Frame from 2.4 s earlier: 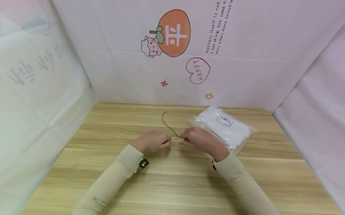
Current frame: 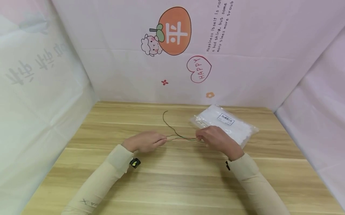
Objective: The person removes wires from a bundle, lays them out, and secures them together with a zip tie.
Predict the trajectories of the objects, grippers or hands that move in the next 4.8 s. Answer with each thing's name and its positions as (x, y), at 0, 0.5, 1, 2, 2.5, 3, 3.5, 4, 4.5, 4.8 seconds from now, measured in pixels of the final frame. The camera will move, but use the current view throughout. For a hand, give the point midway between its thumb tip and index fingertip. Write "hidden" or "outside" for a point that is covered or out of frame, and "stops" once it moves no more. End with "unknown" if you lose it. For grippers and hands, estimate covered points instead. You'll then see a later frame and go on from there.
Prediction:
thin orange wire: (182, 139) (180, 137) (179, 136) (176, 136) (175, 137) (172, 140) (172, 143) stops
left hand: (166, 144) (154, 143) (149, 142) (140, 142) (138, 142) (137, 141) (135, 141) (141, 139) (156, 141) (163, 143)
right hand: (206, 138) (213, 137) (218, 135) (219, 137) (218, 139) (214, 139) (212, 140) (215, 136) (202, 139) (193, 141)

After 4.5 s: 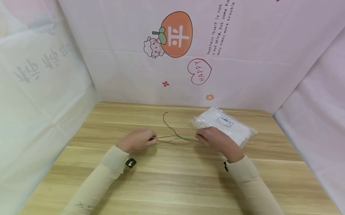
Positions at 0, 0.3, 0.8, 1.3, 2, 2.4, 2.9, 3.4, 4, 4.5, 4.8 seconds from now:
left hand: (156, 141) (164, 143) (172, 146) (174, 148) (173, 148) (161, 146) (154, 145) (149, 143) (146, 142) stops
right hand: (202, 139) (193, 141) (180, 143) (185, 145) (189, 145) (204, 139) (207, 138) (211, 137) (214, 136) stops

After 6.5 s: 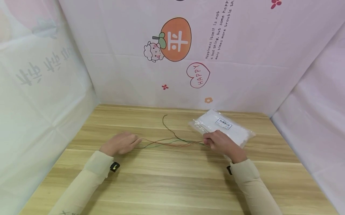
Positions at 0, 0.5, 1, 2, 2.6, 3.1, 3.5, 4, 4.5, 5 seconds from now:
thin yellow wire: hidden hidden hidden (179, 149) (178, 151) (183, 147) (182, 148) (182, 146) (186, 143) (186, 142)
left hand: (140, 143) (143, 146) (156, 147) (179, 153) (179, 154) (179, 153) (182, 153) (178, 152) (178, 148) (175, 146)
right hand: (211, 141) (210, 142) (203, 142) (184, 149) (185, 152) (192, 147) (188, 148) (191, 147) (199, 142) (201, 142)

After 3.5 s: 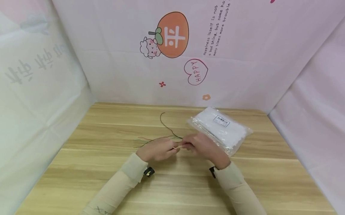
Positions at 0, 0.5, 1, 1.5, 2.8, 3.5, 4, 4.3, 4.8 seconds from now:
thin yellow wire: (180, 146) (180, 144) (184, 141) (183, 141) (184, 136) (179, 136) (177, 135) (177, 135) (176, 137)
left hand: (179, 152) (176, 150) (175, 147) (173, 144) (164, 143) (154, 141) (150, 140) stops
right hand: (186, 146) (189, 146) (197, 141) (198, 140) (210, 134) (210, 134) (210, 135) (210, 136) (208, 138)

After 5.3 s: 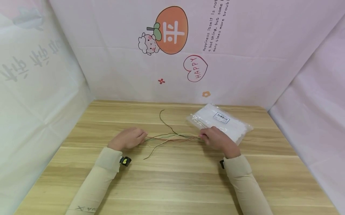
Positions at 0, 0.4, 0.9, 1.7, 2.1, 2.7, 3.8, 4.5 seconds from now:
left hand: (147, 138) (151, 139) (159, 141) (173, 145) (178, 147) (179, 147) stops
right hand: (206, 139) (209, 137) (203, 134) (191, 141) (185, 143) (182, 145) (181, 146) (185, 146)

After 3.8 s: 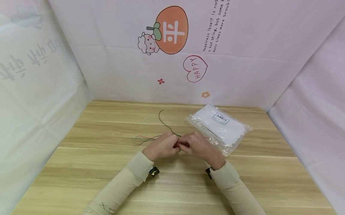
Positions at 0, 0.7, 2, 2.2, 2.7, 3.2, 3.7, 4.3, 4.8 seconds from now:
thin yellow wire: hidden (179, 146) (179, 142) (181, 140) (185, 137) (185, 136) (185, 135) (182, 135) (180, 136)
left hand: (178, 148) (180, 149) (180, 146) (178, 145) (179, 143) (175, 142) (172, 142) (162, 142) (155, 142)
right hand: (181, 146) (184, 147) (185, 146) (189, 143) (198, 137) (200, 137) (204, 136) (204, 135) (207, 135)

